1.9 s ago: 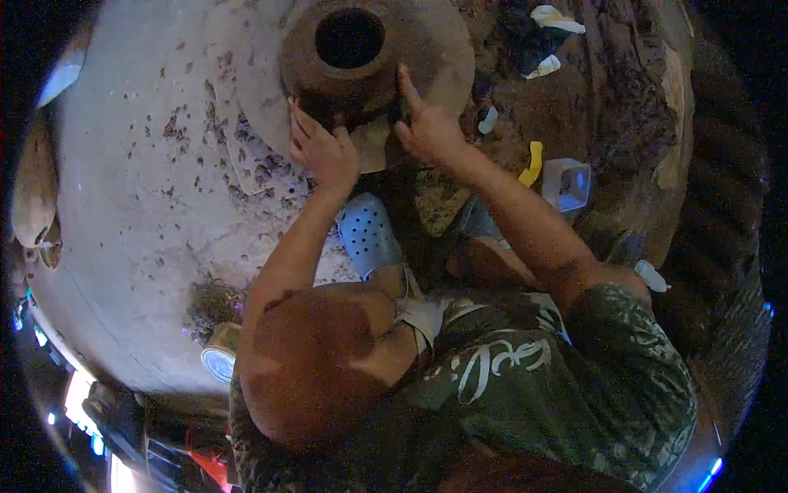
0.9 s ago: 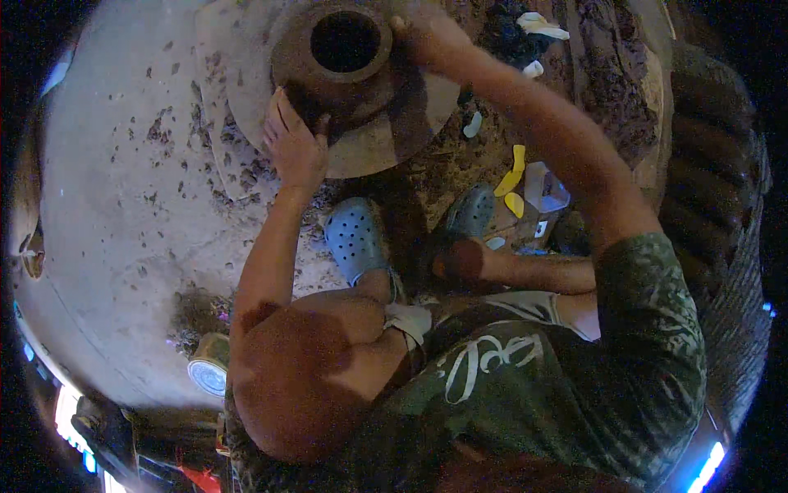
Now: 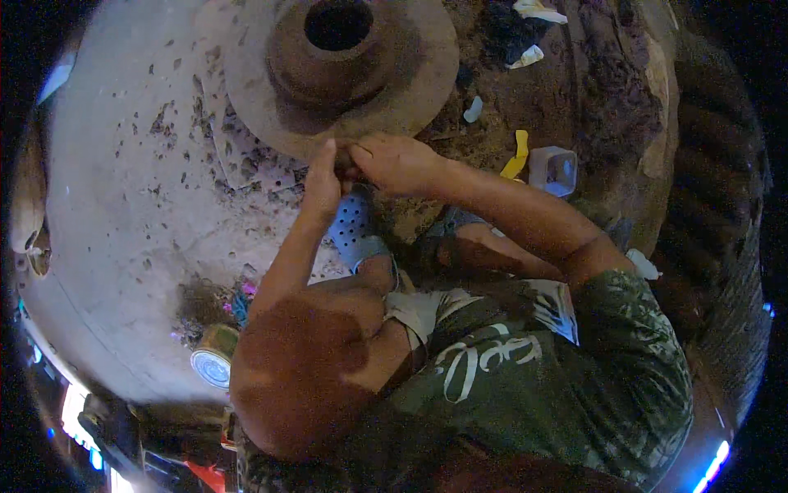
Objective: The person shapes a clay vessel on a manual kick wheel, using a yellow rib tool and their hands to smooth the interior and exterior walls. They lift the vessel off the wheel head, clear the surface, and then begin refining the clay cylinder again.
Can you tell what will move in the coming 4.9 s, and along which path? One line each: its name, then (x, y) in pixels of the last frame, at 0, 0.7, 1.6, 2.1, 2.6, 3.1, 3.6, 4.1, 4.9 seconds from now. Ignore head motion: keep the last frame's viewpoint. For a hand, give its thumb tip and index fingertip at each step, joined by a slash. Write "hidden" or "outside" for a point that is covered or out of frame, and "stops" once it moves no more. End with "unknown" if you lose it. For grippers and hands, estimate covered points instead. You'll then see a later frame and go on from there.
small brown clay lump: (343, 160) (357, 170) (278, 96) (270, 74) (263, 60) (269, 84) (338, 137) (267, 87) (296, 124)
left hand: (330, 140)/(342, 146) (356, 139)/(367, 156) (295, 86)/(269, 85) (291, 76)/(268, 56) (285, 57)/(273, 35) (287, 85)/(261, 72) (347, 129)/(329, 122) (275, 89)/(254, 75) (313, 115)/(284, 106)
right hand: (361, 173)/(355, 151) (381, 169)/(379, 154) (337, 109)/(334, 103) (354, 117)/(342, 104) (386, 99)/(375, 94) (417, 73)/(399, 43) (384, 125)/(381, 74) outside (407, 71)/(410, 56)

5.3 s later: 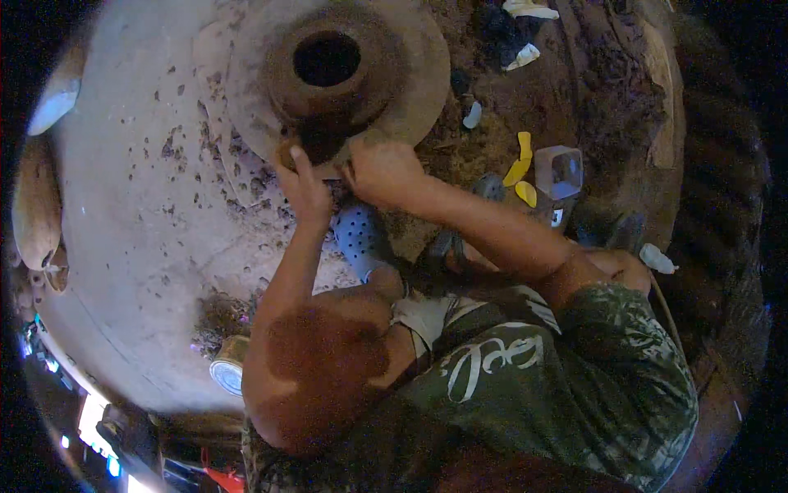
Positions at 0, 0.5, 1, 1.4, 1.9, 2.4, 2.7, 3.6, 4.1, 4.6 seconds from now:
small brown clay lump: (287, 154) (358, 180) (321, 158) (401, 219) (269, 136) (283, 121) (288, 124) (264, 108) (293, 148) (299, 135)
left hand: (303, 144)/(292, 139) (376, 177)/(369, 169) (332, 147)/(326, 144) (399, 200)/(389, 190) (285, 125)/(265, 119) (294, 116)/(266, 109) (306, 121)/(275, 110) (297, 112)/(262, 86) (304, 137)/(281, 125) (311, 133)/(287, 113)
right hand: (355, 166)/(359, 143) (385, 194)/(380, 176) (396, 166)/(392, 151) (417, 134)/(417, 125) (352, 144)/(344, 133) (337, 140)/(331, 128) (341, 143)/(338, 131) (368, 141)/(352, 133) (416, 65)/(412, 53) (404, 89)/(406, 77)

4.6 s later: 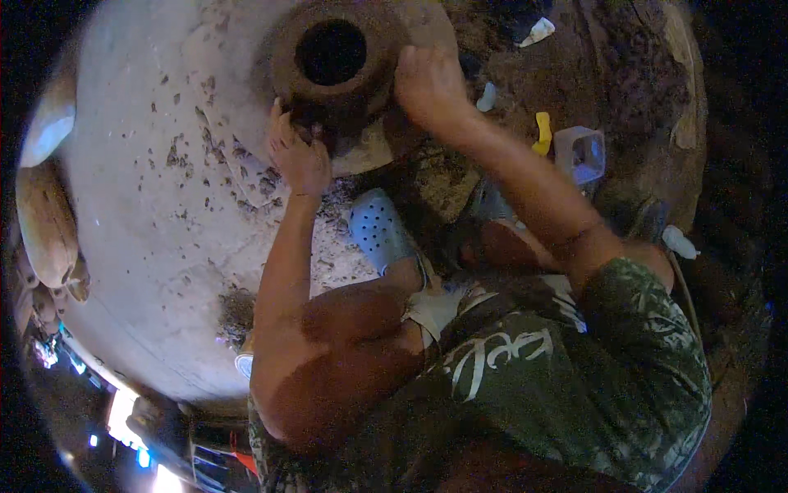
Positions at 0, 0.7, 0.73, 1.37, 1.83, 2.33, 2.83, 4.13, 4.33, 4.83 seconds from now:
small brown clay lump: (303, 132) (301, 126) (301, 126) hidden hidden hidden hidden (358, 170) (392, 191) (409, 217)
left hand: (316, 128)/(287, 111) (332, 132)/(281, 109) (333, 132)/(282, 109) (340, 131)/(289, 112) (346, 125)/(292, 114) (348, 130)/(292, 118) (343, 127)/(298, 117) (374, 160)/(375, 156) (400, 192)/(411, 182) (412, 201)/(426, 217)
right hand: (410, 76)/(411, 62) (411, 53)/(417, 50) (412, 50)/(418, 47) (402, 37)/(400, 24) (399, 82)/(409, 56) (403, 90)/(406, 78) (399, 117)/(401, 104) (462, 156)/(462, 146) (398, 182)/(377, 152) (428, 220)/(409, 199)

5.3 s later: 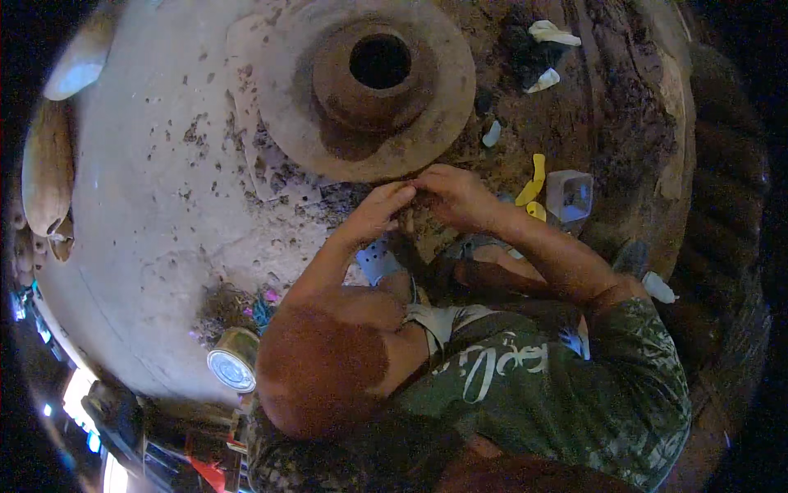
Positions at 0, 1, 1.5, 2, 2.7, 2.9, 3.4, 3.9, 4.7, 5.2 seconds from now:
small brown clay lump: (406, 203) (311, 115) (306, 95) (317, 117) hidden hidden hidden (333, 126) (398, 185) (306, 147)
left hand: (412, 189)/(420, 199) (360, 134)/(305, 91) (347, 135)/(306, 73) (373, 137)/(307, 97) (379, 132)/(312, 109) (387, 133)/(314, 110) (381, 129)/(320, 111) (344, 126)/(320, 108) (400, 173)/(403, 179) (326, 141)/(318, 135)
right hand: (421, 199)/(409, 180) (414, 99)/(435, 100) (428, 56)/(437, 51) (425, 110)/(423, 62) (434, 56)/(431, 38) (427, 47)/(415, 31) (407, 148)/(413, 141) (444, 107)/(457, 107) (409, 190)/(404, 170) (408, 157)/(408, 144)

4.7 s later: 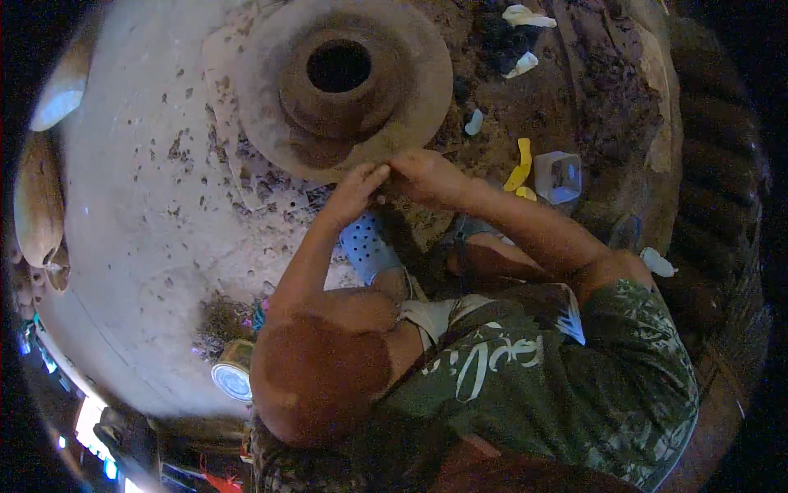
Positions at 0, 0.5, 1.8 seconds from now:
small brown clay lump: (384, 181) (290, 151) (267, 101)
left hand: (385, 169)/(389, 176) (309, 143)/(301, 138) (278, 109)/(262, 91)
right hand: (396, 186)/(389, 165) (392, 153)/(390, 139) (416, 97)/(395, 84)

